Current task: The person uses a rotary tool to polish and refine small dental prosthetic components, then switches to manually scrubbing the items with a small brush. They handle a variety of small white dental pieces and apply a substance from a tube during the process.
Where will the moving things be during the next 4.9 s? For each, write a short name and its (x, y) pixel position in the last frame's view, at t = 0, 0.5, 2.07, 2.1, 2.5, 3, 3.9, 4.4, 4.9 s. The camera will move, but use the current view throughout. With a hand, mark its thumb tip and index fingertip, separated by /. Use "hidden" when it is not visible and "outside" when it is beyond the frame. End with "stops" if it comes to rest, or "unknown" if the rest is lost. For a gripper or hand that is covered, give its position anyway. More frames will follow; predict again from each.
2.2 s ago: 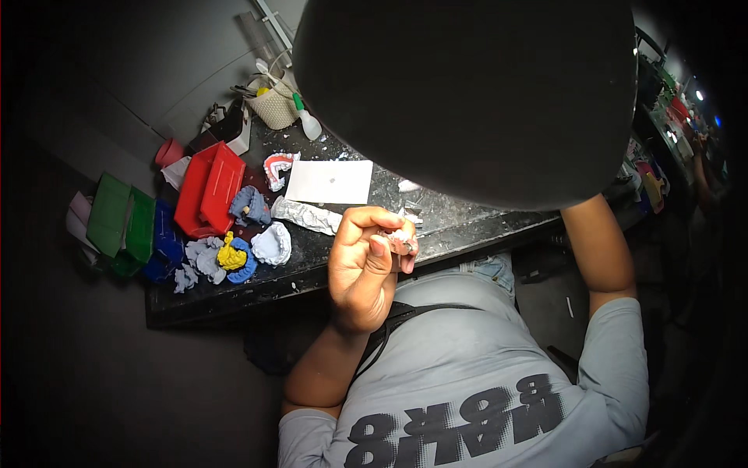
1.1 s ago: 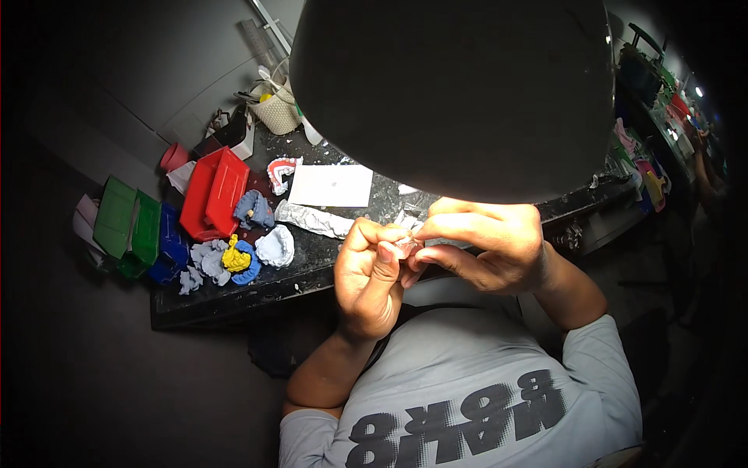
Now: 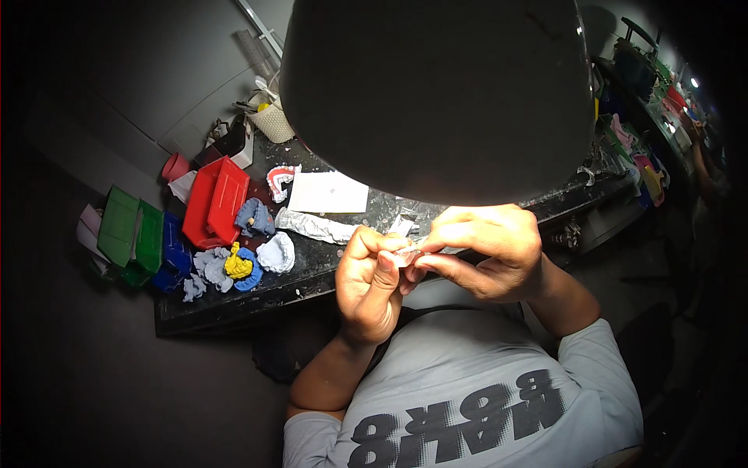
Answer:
small partial denture with metal clasps: (404, 255) (404, 254) (409, 253) (409, 253) (411, 253) (414, 259) (412, 268) (417, 263) (399, 261)
left hand: (385, 255)/(392, 249) (388, 258)/(391, 250) (394, 263)/(393, 255) (395, 262)/(393, 255) (395, 258)/(391, 256) (396, 266)/(396, 256) (384, 265)/(398, 266) (396, 265)/(404, 249) (401, 269)/(394, 244)
right hand: (429, 263)/(428, 247) (427, 265)/(415, 239) (434, 255)/(436, 238) (433, 255)/(435, 238) (436, 254)/(440, 240) (439, 260)/(444, 244) (436, 276)/(442, 255) (440, 264)/(455, 251) (462, 139)/(470, 128)

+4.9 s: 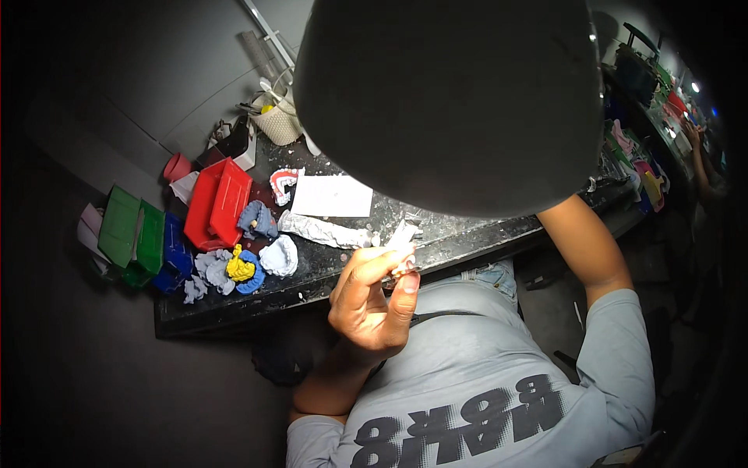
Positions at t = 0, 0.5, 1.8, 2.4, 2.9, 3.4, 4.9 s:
small partial denture with metal clasps: (404, 266) (417, 286) (428, 304) (434, 307) stops
rotary handpiece with gray polishing tip: hidden hidden (487, 260) (473, 284) stops
left hand: (406, 274)/(400, 249) (426, 287)/(416, 273) (432, 300)/(428, 278) (425, 291)/(445, 313) (428, 288)/(445, 313) stops
right hand: (466, 144)/(474, 133) (478, 158)/(503, 135) (455, 305)/(510, 245) (454, 311)/(499, 270) (448, 324)/(494, 271) (455, 322)/(495, 274) (446, 326)/(493, 274)

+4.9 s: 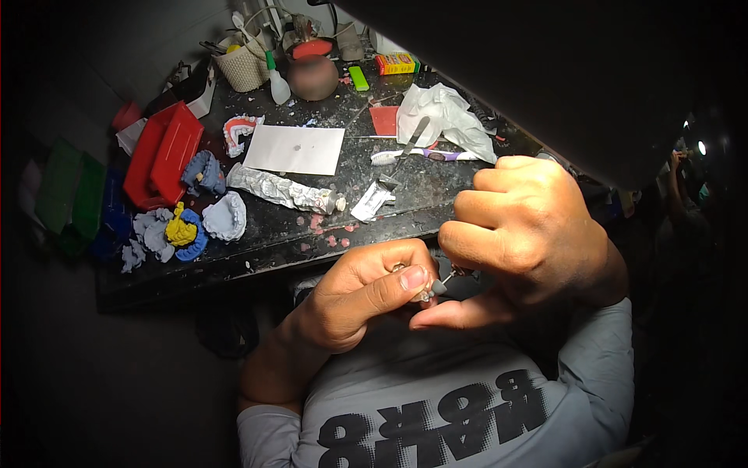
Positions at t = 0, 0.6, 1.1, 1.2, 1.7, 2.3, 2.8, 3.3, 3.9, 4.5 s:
right hand: (430, 312)/(488, 255) (434, 306)/(486, 258) (434, 305)/(483, 257) (435, 304)/(484, 258) (434, 301)/(483, 255) (434, 299)/(485, 256) (433, 298)/(484, 256) (432, 297)/(483, 257) stops

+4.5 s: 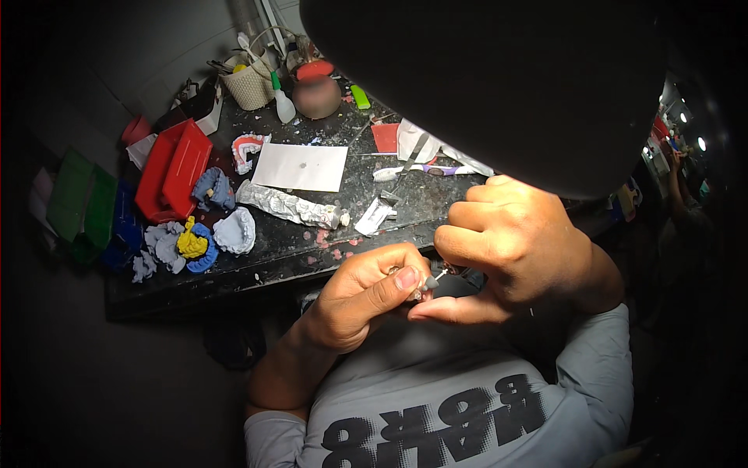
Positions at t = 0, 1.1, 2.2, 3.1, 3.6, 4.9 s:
small partial denture with metal clasps: (415, 289) (389, 216) (373, 220) (391, 261) (383, 259) (408, 263)
white and purple toothbrush: (427, 170) hidden (419, 205) hidden hidden hidden
left hand: (410, 270)/(423, 296) (373, 223)/(391, 216) (373, 223)/(375, 207) (383, 265)/(378, 250) (379, 261)/(377, 250) (406, 259)/(407, 250)
right hand: (429, 301)/(478, 263) (447, 116)/(457, 101) (450, 201)/(450, 189) (480, 192)/(476, 179) (447, 211)/(442, 195) (427, 264)/(429, 254)

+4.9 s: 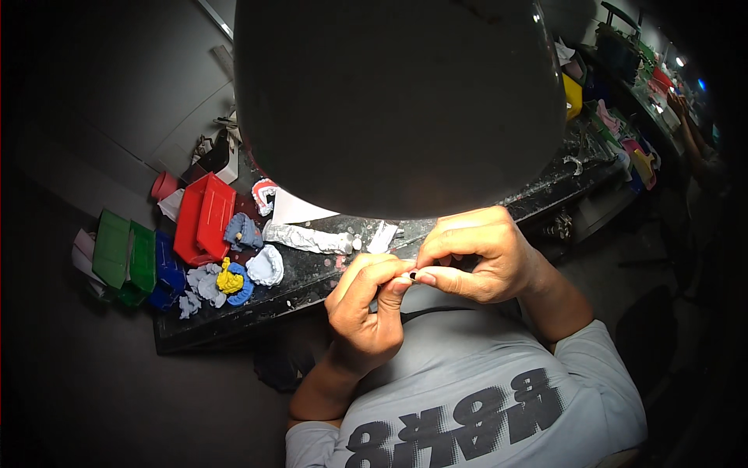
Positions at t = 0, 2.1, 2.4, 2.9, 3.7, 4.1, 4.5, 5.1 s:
small partial denture with metal clasps: (409, 276) (439, 293) (442, 294) (444, 294) (445, 288) (411, 271) (395, 290) (400, 292)
left hand: (407, 273)/(407, 265) (433, 288)/(436, 283) (432, 290)/(436, 284) (436, 291)/(441, 285) (438, 288)/(440, 281) (403, 270)/(406, 260) (385, 288)/(379, 271) (394, 295)/(384, 276)
right hand: (425, 275)/(427, 265) (451, 294)/(450, 282) (453, 295)/(452, 285) (457, 296)/(455, 284) (459, 278)/(456, 268) (390, 149)/(385, 143) (403, 136)/(398, 132) (459, 179)/(449, 175)

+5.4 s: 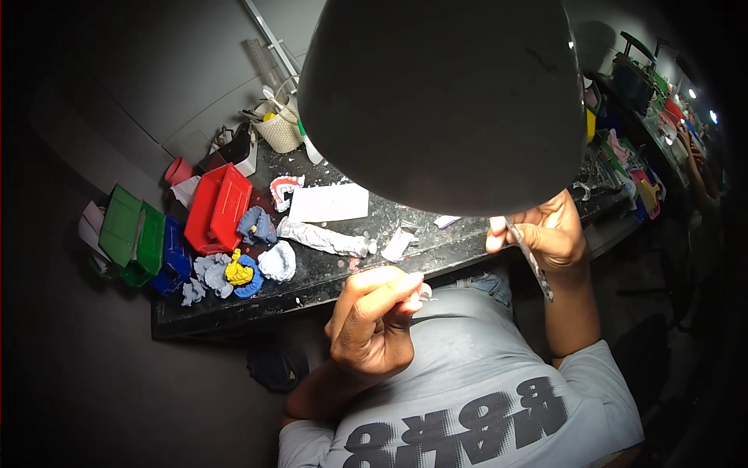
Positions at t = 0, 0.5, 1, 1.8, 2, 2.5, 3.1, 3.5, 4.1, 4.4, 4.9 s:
small partial denture with metal clasps: (422, 295) (422, 295) (431, 311) (423, 321) (422, 326) (423, 325) (426, 325) (423, 317) (417, 305) (406, 282) (410, 259)
metal scalpel: (526, 253) (527, 255) (529, 292) (506, 290) (502, 290) (500, 288) (502, 286) (503, 287) (518, 260) (506, 207) (486, 144)
left hand: (418, 295)/(408, 276) (420, 300)/(414, 279) (421, 306)/(419, 290) (414, 299)/(424, 302) (414, 298)/(426, 306) (420, 305)/(429, 308) (425, 307)/(431, 307) (426, 306)/(430, 304) (411, 292)/(420, 294) (390, 270)/(402, 270) (408, 257)/(409, 240)
right hand: (519, 226)/(494, 200) (513, 265)/(487, 237) (488, 319)/(477, 295) (483, 305)/(463, 308) (479, 307)/(460, 309) (480, 302)/(462, 309) (477, 298)/(458, 310) (475, 306)/(464, 323) (494, 269)/(475, 279) (429, 155)/(419, 163) (488, 312)/(482, 286)

